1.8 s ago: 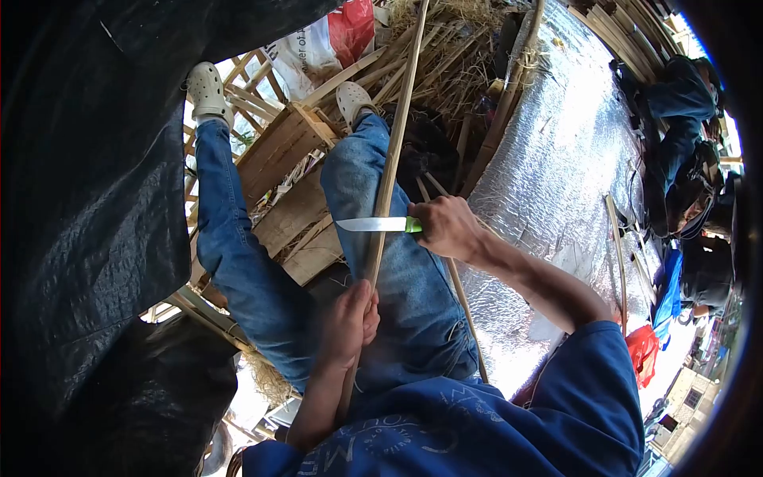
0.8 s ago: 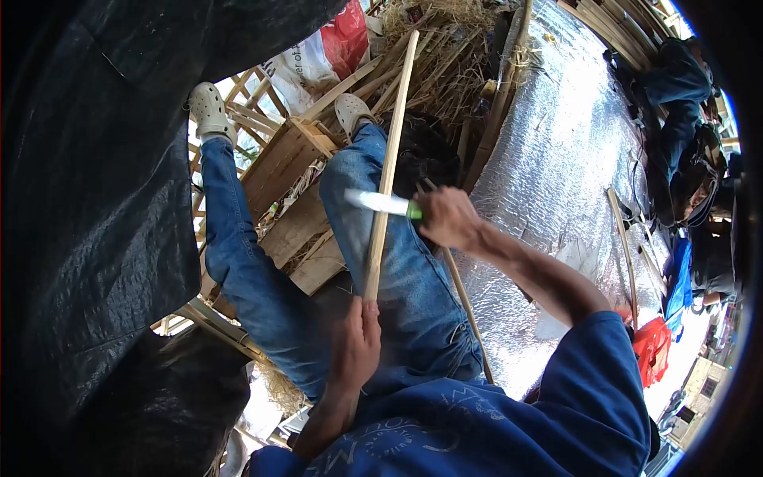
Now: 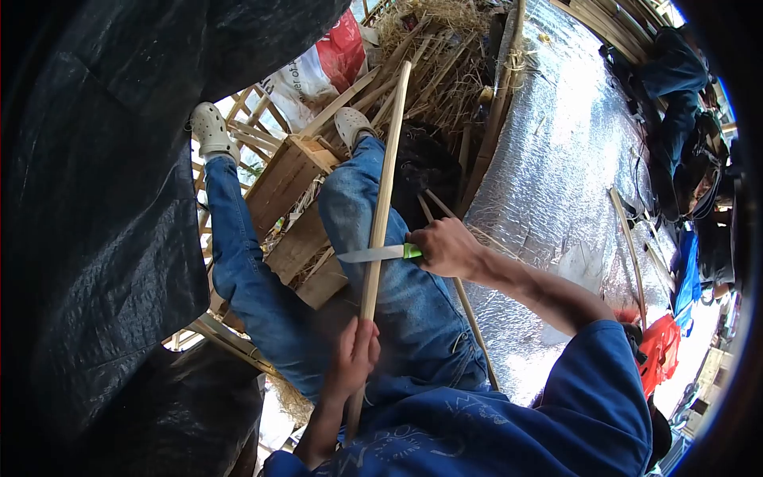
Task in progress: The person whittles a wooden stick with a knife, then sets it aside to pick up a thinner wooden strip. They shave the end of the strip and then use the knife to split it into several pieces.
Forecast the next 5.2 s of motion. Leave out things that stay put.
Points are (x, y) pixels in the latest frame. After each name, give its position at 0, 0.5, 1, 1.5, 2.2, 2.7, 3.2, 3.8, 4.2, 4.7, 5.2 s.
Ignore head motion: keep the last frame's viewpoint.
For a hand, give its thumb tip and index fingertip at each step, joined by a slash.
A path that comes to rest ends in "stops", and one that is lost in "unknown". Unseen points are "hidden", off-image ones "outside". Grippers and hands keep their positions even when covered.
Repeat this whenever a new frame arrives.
knife with green handle: (387, 253) (374, 266) (379, 153) (382, 344) (377, 293) (394, 246) (418, 148) (391, 248) (413, 137) (486, 226) (366, 227)
long bamboo stick: (378, 233) (362, 259) (363, 293) (388, 265) (379, 303) (386, 291) (395, 296) (387, 292) (388, 291) (349, 268) (339, 285)
left hand: (367, 320)/(377, 334) (343, 362)/(357, 384) (346, 434)/(358, 451) (353, 397)/(365, 420) (348, 431)/(359, 454) (354, 417)/(365, 441) (358, 435)/(367, 439) (355, 419)/(368, 439) (351, 430)/(361, 444) (345, 305)/(366, 308) (338, 317)/(349, 311)
right hand: (421, 253)/(407, 242) (403, 255)/(398, 249) (399, 158)/(406, 159) (419, 334)/(406, 320) (409, 296)/(411, 292) (414, 243)/(421, 249) (438, 152)/(445, 154) (418, 257)/(414, 255) (438, 145)/(443, 150) (469, 238)/(482, 259) (354, 261)/(380, 278)

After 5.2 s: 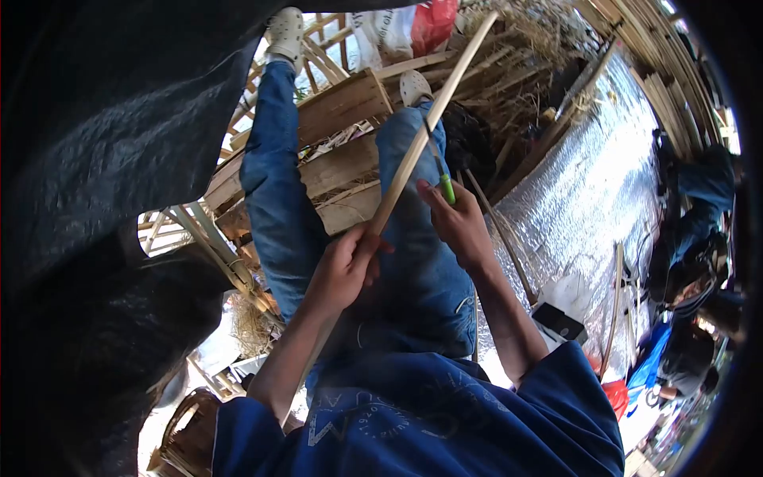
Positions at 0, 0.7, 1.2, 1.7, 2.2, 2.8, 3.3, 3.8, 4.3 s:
knife with green handle: (439, 161) (524, 125) (487, 155) (459, 160) (445, 179) (415, 226) (424, 200) (421, 206) (396, 240)
long bamboo stick: (387, 205) (414, 228) (437, 203) (436, 194) (434, 192) (436, 184) (426, 197) (424, 204) (421, 207)
left hand: (375, 235)/(384, 235) (323, 308)/(327, 319) (354, 285)/(341, 294) (374, 277)/(360, 289) (380, 272)/(368, 283) (379, 271)/(370, 276) (387, 281)/(378, 290) (376, 294)/(386, 301) (372, 298)/(382, 300)
right hand: (416, 186)/(430, 213) (516, 136)/(510, 149) (498, 170)/(497, 178) (476, 179)/(473, 193) (458, 187)/(461, 208) (435, 230)/(448, 247) (438, 210)/(452, 231) (437, 218)/(448, 240) (416, 254)/(432, 274)

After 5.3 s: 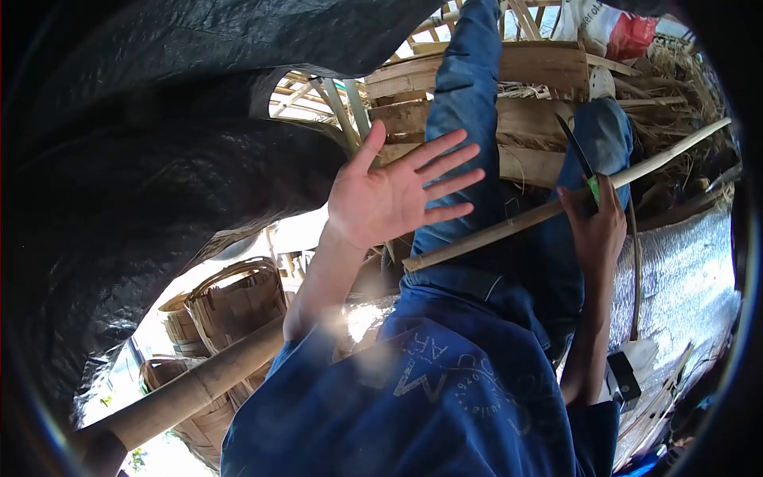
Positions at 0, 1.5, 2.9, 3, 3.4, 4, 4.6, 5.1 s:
knife with green handle: (582, 161) (533, 204) (598, 159) (623, 154) (647, 156) (679, 122) hidden hidden
long bamboo stick: (560, 205) (599, 165) (558, 174) (571, 167) (602, 168) (607, 63) hidden hidden
left hand: (381, 120)/(464, 138) (463, 229)/(462, 218) (446, 228)/(435, 224) (447, 223)/(430, 228) (467, 226)/(446, 222) (263, 48)/outside (494, 167)/(489, 110) (610, 188)/(602, 101)
right hand: (564, 189)/(590, 177) (540, 233)/(549, 206) (599, 183)/(592, 201) (629, 171)/(620, 192) (635, 171)/(638, 169) (681, 142)/(682, 130) unknown

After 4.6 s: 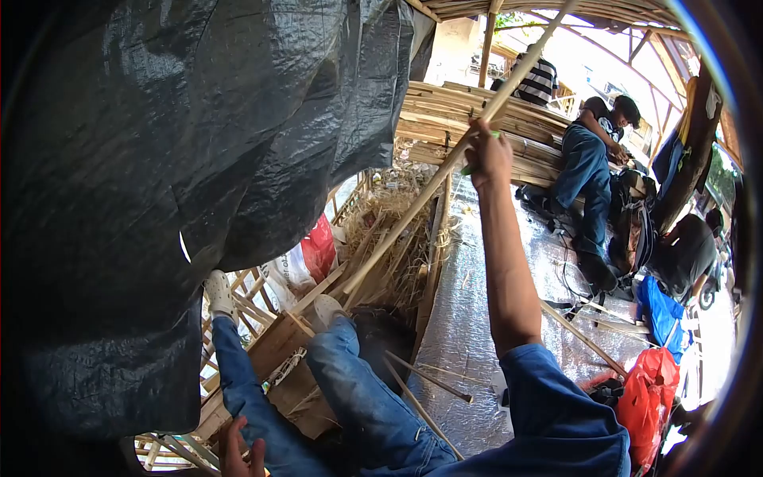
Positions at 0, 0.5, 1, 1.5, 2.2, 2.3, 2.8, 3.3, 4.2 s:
knife with green handle: (479, 153) (435, 285) (390, 370) (376, 382) (379, 372) (379, 380) (379, 380) (378, 379) (391, 352)
long bamboo stick: (451, 161) (408, 274) (375, 363) (348, 412) (359, 406) (360, 407) (361, 411) (361, 404) (356, 401)
left hand: (261, 441)/(243, 420) (292, 411)/(261, 387) (318, 465)/(319, 464) (340, 429)/(337, 419) (357, 408)/(351, 415) (355, 406)/(351, 418) (355, 405)/(359, 431) (357, 401)/(357, 424) (356, 405)/(350, 423)
right hand: (480, 118)/(474, 121) (441, 235)/(430, 238) (375, 363)/(376, 358) (359, 384)/(357, 386) (390, 386)/(390, 380) (388, 391)/(391, 384) (381, 381)/(388, 382) (385, 364)/(391, 375) (386, 361)/(395, 362)

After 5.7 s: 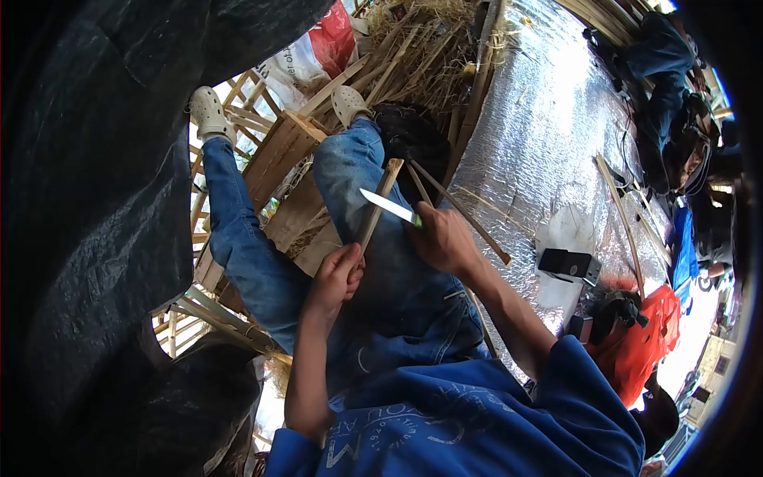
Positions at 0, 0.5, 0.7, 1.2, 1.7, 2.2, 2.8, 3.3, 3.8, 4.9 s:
knife with green handle: (396, 210) (389, 194) (401, 183) (389, 215) (371, 194) (392, 119) (377, 181) (384, 111) (386, 98) (419, 160)
long bamboo stick: (361, 244) (351, 263) (361, 258) (378, 232) (360, 231) (359, 223) (361, 219) (361, 215) (363, 203) (363, 230)
left hand: (354, 242)/(360, 264) (339, 290)/(333, 306) (349, 278)/(350, 299) (365, 254)/(364, 273) (351, 255)/(353, 272) (353, 236)/(355, 255) (357, 238)/(359, 257) (356, 240)/(357, 258) (354, 230)/(359, 250) (353, 259)/(356, 278)
right hand: (411, 226)/(424, 224) (402, 210)/(411, 207) (403, 207)/(418, 204) (408, 221)/(416, 225) (393, 179)/(396, 189) (410, 138)/(412, 147) (398, 197)/(404, 200) (404, 123)/(411, 134) (413, 109)/(417, 110) (433, 173)/(436, 173)

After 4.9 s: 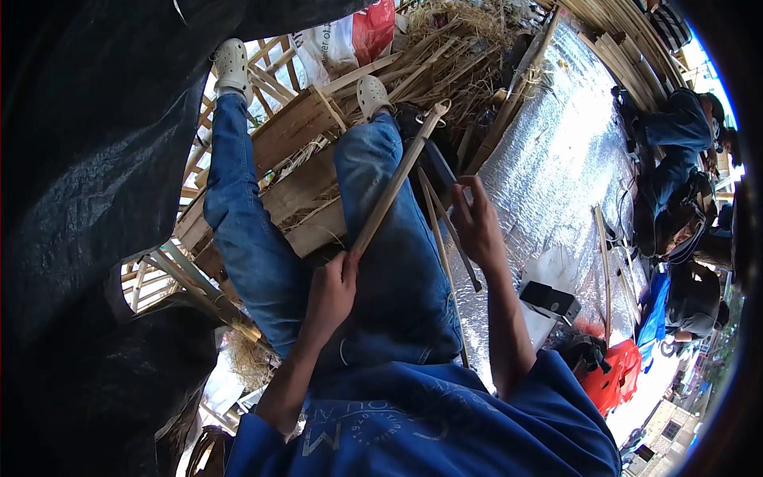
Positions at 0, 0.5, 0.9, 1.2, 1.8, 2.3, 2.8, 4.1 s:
knife with green handle: (445, 171) (429, 130) (441, 112) (434, 116) (371, 202) (412, 144) (433, 114) (442, 110)
long bamboo stick: (372, 224) (379, 221) (381, 221) (381, 218) (377, 220) (380, 217) (382, 219) (381, 211)
right hand: (456, 186)/(457, 187) (439, 142)/(446, 162) (448, 126)/(452, 145) (445, 126)/(449, 146) (403, 191)/(412, 202) (423, 150)/(430, 166) (442, 126)/(449, 144) (454, 119)/(458, 139)

